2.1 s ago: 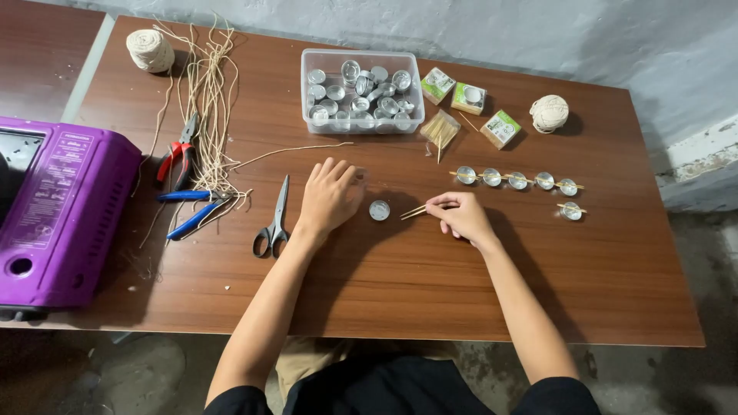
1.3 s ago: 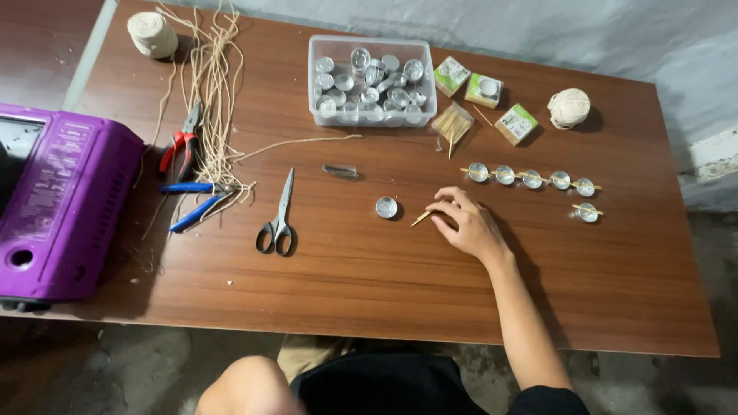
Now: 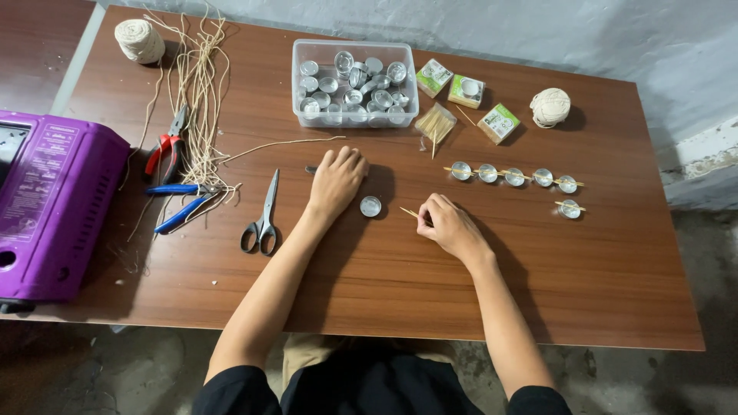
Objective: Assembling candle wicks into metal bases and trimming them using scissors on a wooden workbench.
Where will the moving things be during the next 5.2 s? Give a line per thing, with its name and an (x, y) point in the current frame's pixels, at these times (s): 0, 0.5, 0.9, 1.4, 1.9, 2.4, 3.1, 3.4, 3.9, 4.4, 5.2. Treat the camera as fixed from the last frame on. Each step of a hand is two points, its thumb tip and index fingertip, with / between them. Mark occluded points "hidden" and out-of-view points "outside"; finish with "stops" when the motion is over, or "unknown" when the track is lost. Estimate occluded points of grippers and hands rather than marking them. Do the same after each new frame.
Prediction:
pair of wooden toothpicks: (414, 214) (417, 211) (418, 208) (420, 202) (419, 203) (416, 200) (404, 192) (402, 199) (403, 204) (403, 205) (410, 204)
left hand: (367, 171)/(361, 164) (376, 175)/(367, 167) (376, 183)/(370, 175) (378, 170)/(371, 172) (379, 174)/(375, 164) (376, 172)/(369, 158) (400, 191)/(386, 158) (400, 198)/(390, 159) (398, 205)/(393, 161) (400, 208)/(395, 165) (404, 208)/(397, 178)
right hand: (422, 220)/(427, 218) (421, 215)/(427, 214) (422, 212)/(427, 212) (423, 207)/(427, 207) (420, 207)/(421, 208) (422, 200)/(421, 201) (411, 196)/(409, 190) (405, 202)/(404, 196) (402, 205)/(401, 202) (405, 210)/(401, 205) (407, 209)/(408, 201)

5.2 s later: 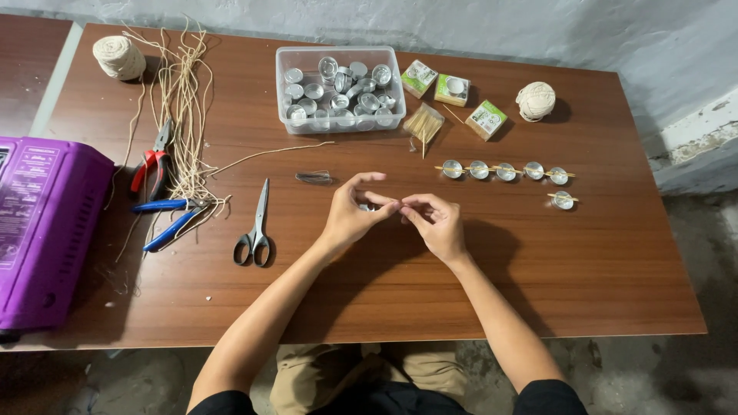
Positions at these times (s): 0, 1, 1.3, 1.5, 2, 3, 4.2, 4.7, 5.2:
left hand: (397, 209)/(387, 179) (397, 204)/(380, 190) (395, 207)/(371, 189) (398, 206)/(376, 188) (397, 205)/(373, 190) (385, 217)/(386, 204) (395, 209)/(375, 196) (391, 205)/(372, 193) (387, 210)/(375, 206)
right hand: (400, 210)/(400, 202) (406, 206)/(398, 199) (407, 205)/(399, 199) (408, 202)/(401, 195) (408, 203)/(401, 199) (398, 225)/(393, 222) (405, 202)/(402, 198) (402, 208)/(394, 206) (397, 214)/(395, 212)

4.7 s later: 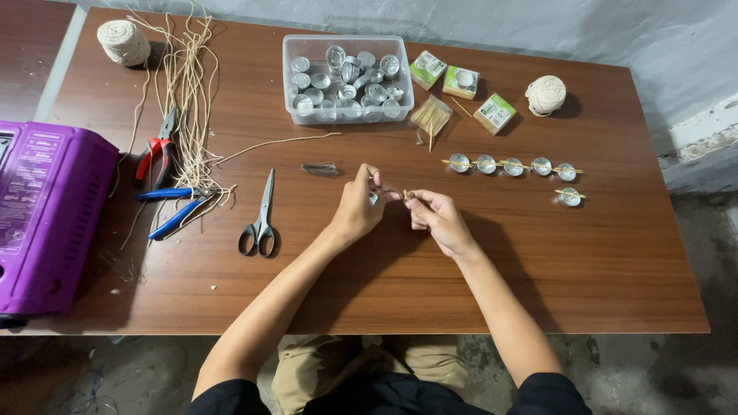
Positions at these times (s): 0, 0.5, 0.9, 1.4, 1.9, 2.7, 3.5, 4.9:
pair of wooden toothpicks: (407, 195) (405, 202) (410, 193) (403, 206) (408, 200) (408, 193) (407, 197) (407, 225)
left hand: (399, 197)/(379, 185) (394, 202)/(382, 198) (403, 200)/(382, 194) (397, 198)/(377, 189) (396, 196)/(387, 204) (404, 190)/(386, 202) (406, 198)/(405, 186) (406, 219)/(404, 220)
right hand: (410, 200)/(402, 198) (404, 206)/(402, 205) (414, 193)/(409, 192) (408, 207)/(403, 206) (408, 203)/(404, 201) (409, 198)/(399, 196) (410, 198)/(403, 195) (407, 227)/(403, 225)

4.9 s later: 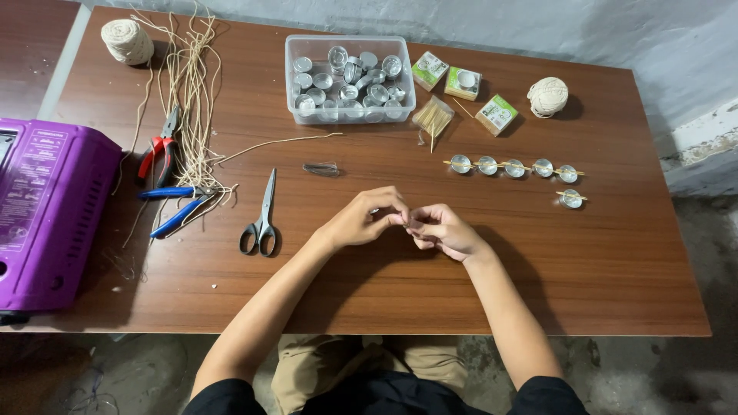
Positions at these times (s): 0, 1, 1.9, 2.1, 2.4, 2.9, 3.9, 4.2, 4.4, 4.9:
pair of wooden toothpicks: (408, 225) (406, 203) (410, 202) (418, 199) stops
black-handled scissors: (263, 220) (263, 220) (263, 220) (263, 220) (263, 220) (263, 220) (354, 234) (374, 224) (382, 215) (375, 194)
long strand of wick string: (277, 141) (277, 141) (277, 141) (277, 141) (279, 135) (266, 135) (282, 149) (289, 140) (308, 149) (319, 160)
left hand: (408, 220)/(406, 220) (403, 199)/(399, 200) (370, 188)/(366, 182) (293, 145)/(293, 138) (309, 141)/(304, 133) (311, 130)/(305, 128) (328, 147)/(326, 145) (330, 147)/(330, 144) (343, 154)/(343, 152) (355, 165)/(359, 162)
right hand: (408, 227)/(405, 225) (403, 203)/(403, 205) (407, 199)/(406, 198) (415, 198)/(416, 196) (415, 195)/(420, 189) (285, 259)/(278, 245) (372, 253)/(374, 240) (380, 257)/(379, 230) (382, 254)/(380, 224) (366, 219)/(369, 205)

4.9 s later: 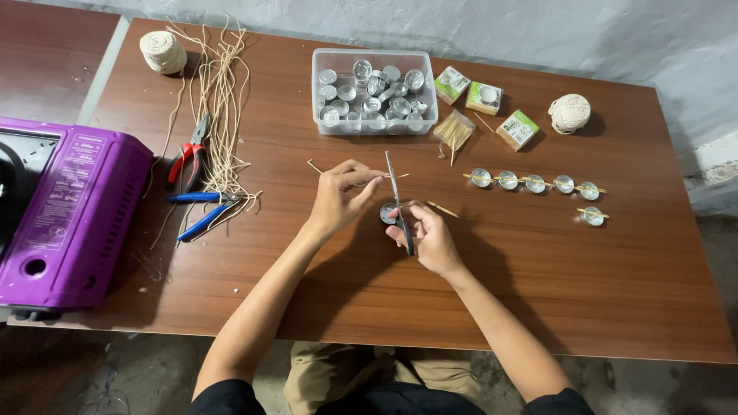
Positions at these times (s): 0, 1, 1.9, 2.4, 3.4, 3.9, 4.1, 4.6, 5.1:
black-handled scissors: (399, 209) (401, 211) (400, 213) (416, 208) (420, 202) (384, 205) (326, 201) (298, 224) (299, 224)
long strand of wick string: (354, 178) (357, 185) (351, 184) (289, 156) (353, 154) stops
short piece of wick: hidden hidden (400, 191) (400, 191) (400, 191) (400, 191) (400, 191) (401, 192) (421, 192)
left hand: (380, 180)/(384, 176) (384, 185)/(389, 180) (383, 186)/(389, 181) (327, 150)/(331, 148) (421, 213)/(403, 178) (399, 245)/(383, 205) (335, 237)/(321, 218) (310, 246)/(283, 222) (421, 198)/(417, 188)
right hand: (388, 232)/(391, 218) (393, 227)/(390, 220) (394, 229)/(389, 223) (405, 221)/(403, 213) (401, 220)/(406, 211) (402, 237)/(403, 209) (426, 207)/(424, 197) (409, 195)/(409, 192) (416, 198)/(415, 202)

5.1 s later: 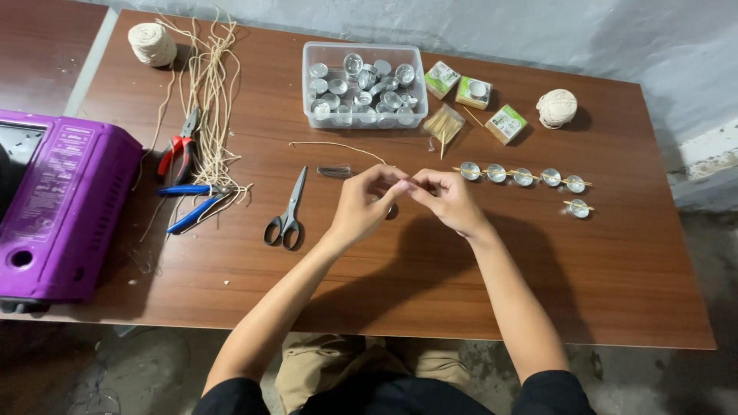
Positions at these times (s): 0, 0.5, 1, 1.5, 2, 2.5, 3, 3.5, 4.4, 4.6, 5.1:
pair of wooden toothpicks: (432, 198) (434, 197) (424, 210) (424, 203) (424, 205) (420, 211) (414, 213) (419, 190) (411, 204) stops
short piece of wick: (409, 180) (412, 190) (414, 199) (415, 208) (417, 209) (416, 212) hidden hidden hidden hidden hidden
left hand: (409, 187)/(406, 177) (392, 178)/(391, 178) (407, 199)/(401, 193) (414, 217)/(411, 210) (411, 217)/(406, 211) (408, 219)/(405, 216) (405, 219)/(398, 219) (405, 194)/(404, 189) (407, 202)/(407, 200) stops
right hand: (405, 187)/(404, 191) (423, 197)/(426, 195) (425, 196)/(424, 191) (424, 203)/(424, 186) (422, 207)/(423, 187) (423, 213)/(421, 209) (421, 213)/(419, 209) (435, 192)/(432, 192) (410, 208)/(409, 203) stops

